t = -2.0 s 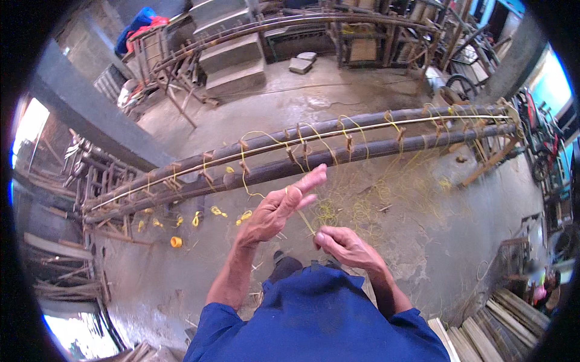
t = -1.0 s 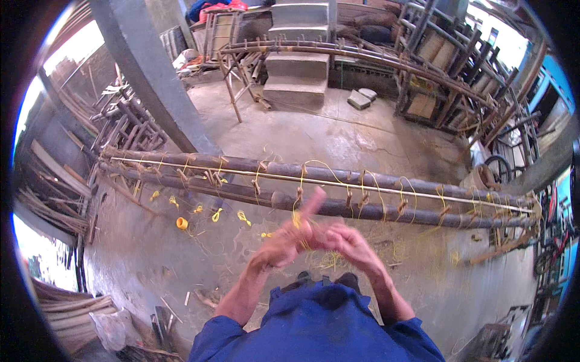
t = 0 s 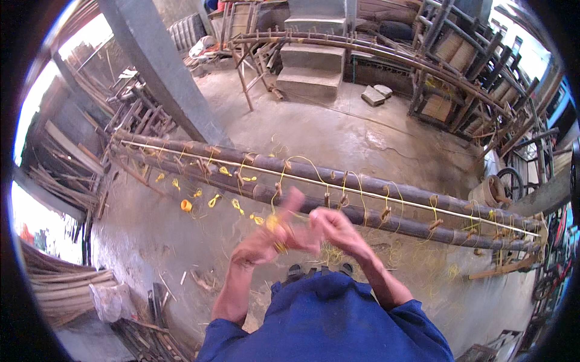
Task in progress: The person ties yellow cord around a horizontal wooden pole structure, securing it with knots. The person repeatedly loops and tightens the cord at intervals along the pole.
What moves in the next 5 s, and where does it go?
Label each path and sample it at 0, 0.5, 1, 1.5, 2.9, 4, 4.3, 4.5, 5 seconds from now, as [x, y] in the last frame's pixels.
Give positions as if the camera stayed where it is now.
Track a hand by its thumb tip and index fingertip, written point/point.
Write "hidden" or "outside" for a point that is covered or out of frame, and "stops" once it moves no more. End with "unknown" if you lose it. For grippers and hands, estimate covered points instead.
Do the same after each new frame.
yellow cord bundle: [275, 230] [280, 220] [286, 245] [276, 225] [286, 225] [303, 217] [304, 218] [301, 226] [286, 227]
left hand: [286, 225]/[309, 207] [294, 223]/[305, 213] [281, 227]/[300, 217] [290, 228]/[313, 220] [298, 239]/[305, 244] [307, 223]/[307, 229] [301, 227]/[300, 227] [303, 232]/[297, 233] [285, 231]/[284, 234]
right hand: [311, 219]/[310, 233] [306, 227]/[305, 239] [317, 207]/[317, 223] [312, 213]/[315, 227] [296, 229]/[284, 211] [312, 218]/[309, 201] [300, 217]/[303, 211] [300, 216]/[307, 221] [285, 216]/[295, 222]

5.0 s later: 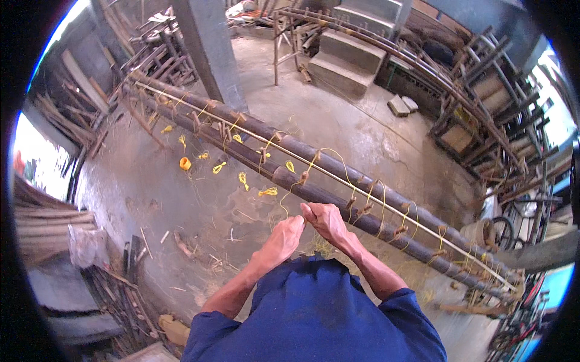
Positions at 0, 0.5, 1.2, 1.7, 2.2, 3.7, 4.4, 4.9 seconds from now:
yellow cord bundle: [304, 220] [315, 228] [300, 185] [324, 204] [314, 190] [320, 236] [308, 211] [288, 246]
left hand: [303, 225]/[299, 226] [303, 233]/[298, 237] [294, 192]/[301, 194] [317, 208]/[314, 213] [308, 196]/[311, 205] [315, 235]/[306, 243] [302, 215]/[305, 217] [291, 247]/[292, 236]
right hand: [305, 208]/[312, 217] [310, 169]/[308, 166] [312, 187]/[315, 183] [339, 186]/[333, 196] [325, 221]/[320, 228] [318, 219]/[313, 224] [313, 226]/[314, 214] [325, 203]/[328, 202]

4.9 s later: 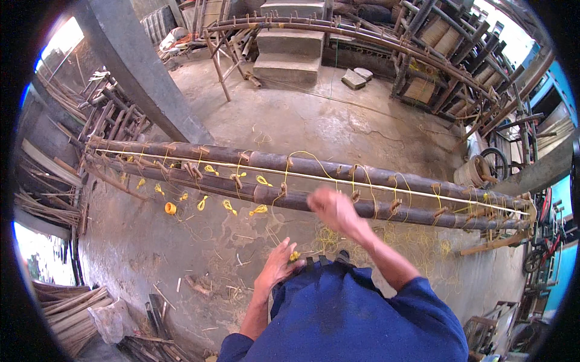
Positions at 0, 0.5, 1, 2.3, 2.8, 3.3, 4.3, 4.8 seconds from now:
yellow cord bundle: [294, 256] hidden hidden [285, 239] stops
yellow cord bundle: [316, 159] [329, 147] [363, 241] [319, 227] [319, 249] [303, 211] [300, 205] [310, 217]
left hand: [297, 257]/[294, 246] [295, 268]/[296, 259] [321, 257]/[324, 243] [323, 194]/[332, 183] [327, 256]/[340, 253] [316, 186]/[333, 170] [320, 202]/[335, 186] [318, 227]/[326, 211]
right hand: [313, 205]/[315, 203] [331, 146]/[334, 150] [370, 254]/[370, 256] [342, 248]/[334, 259] [357, 216]/[348, 229] [328, 241]/[322, 253] [324, 238]/[320, 249] [343, 228]/[330, 238]

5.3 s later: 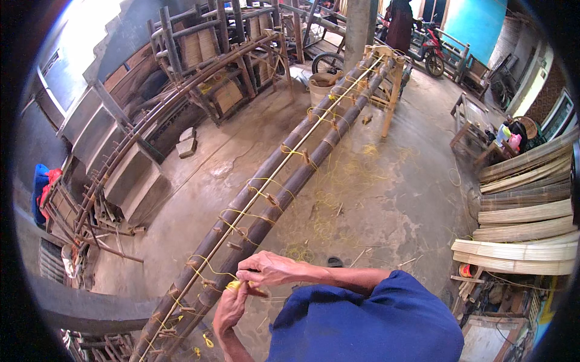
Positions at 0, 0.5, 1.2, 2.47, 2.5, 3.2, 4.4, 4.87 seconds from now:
yellow cord bundle: [234, 285] [234, 291] [234, 272] [239, 253] [239, 254] [243, 245] [252, 267] [209, 273]
left hand: [245, 286]/[250, 281] [247, 292]/[254, 294] [245, 276]/[259, 277] [242, 246]/[225, 228] [246, 247]/[222, 224] [249, 253]/[253, 252] [259, 273]/[262, 274] [214, 279]/[222, 277]
right hand: [242, 276]/[249, 278] [250, 292]/[242, 283] [254, 275]/[252, 269] [251, 244]/[248, 241] [250, 245]/[249, 241] [240, 252]/[225, 233] [201, 273]/[202, 271] [215, 262]/[217, 260]

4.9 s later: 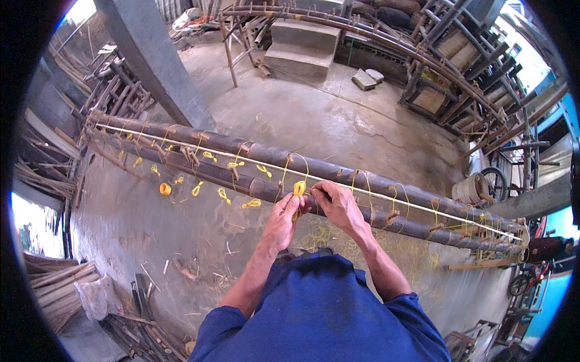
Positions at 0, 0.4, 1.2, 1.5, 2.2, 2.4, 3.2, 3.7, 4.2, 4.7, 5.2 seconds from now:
yellow cord bundle: [299, 189] [320, 201] [315, 198] [322, 219] [307, 237] [303, 203] [312, 79] hidden hidden hidden hidden
yellow cord bundle: [353, 181] [353, 181] [353, 181] [353, 181] [353, 181] [353, 181] [353, 181] [350, 214] [364, 244] [416, 245] [391, 263]
left hand: [296, 198]/[302, 205] [311, 205]/[308, 212] [304, 212]/[307, 215] [305, 218]/[307, 223] [311, 235]/[303, 245] [294, 209]/[297, 218] [280, 232]/[277, 223] [286, 261]/[286, 256] [373, 254]/[370, 238] [437, 252]/[445, 239] [413, 270]/[414, 247]
right hand: [316, 193]/[317, 192] [332, 182]/[328, 192] [322, 216]/[318, 221] [321, 216]/[321, 226] [307, 231]/[308, 234] [313, 221]/[312, 231] [380, 124]/[376, 111] [352, 218]/[354, 216] [373, 255]/[374, 258] [417, 258]/[411, 262] [422, 259]/[418, 269]

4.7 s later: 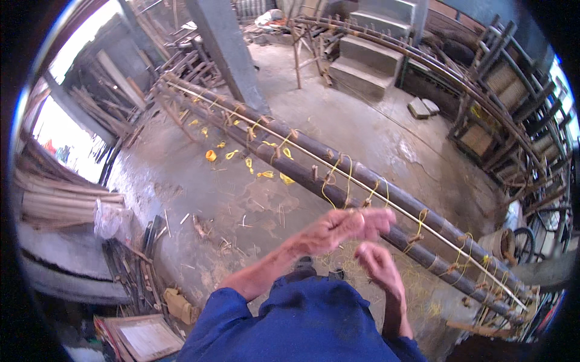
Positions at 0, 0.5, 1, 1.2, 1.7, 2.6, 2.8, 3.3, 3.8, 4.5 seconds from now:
yellow cord bundle: [361, 222] [328, 230] [320, 231] [316, 214] [314, 200] [316, 213] [302, 187] [309, 192] [305, 181] [316, 206]
left hand: [361, 217]/[386, 217] [339, 238]/[359, 224] [310, 240]/[338, 243] [324, 219]/[341, 227] [320, 227]/[343, 222] [325, 215]/[340, 219] [313, 172]/[336, 168] [326, 198]/[336, 181] [321, 181]/[329, 164] [331, 216]/[335, 228]
right hand: [365, 244]/[361, 250] [362, 240]/[358, 253] [341, 223]/[337, 232] [336, 233]/[331, 246] [338, 208]/[335, 218] [349, 190]/[345, 204] [332, 217]/[329, 228] [341, 195]/[338, 210] [336, 216]/[337, 219] [340, 218]/[332, 202]

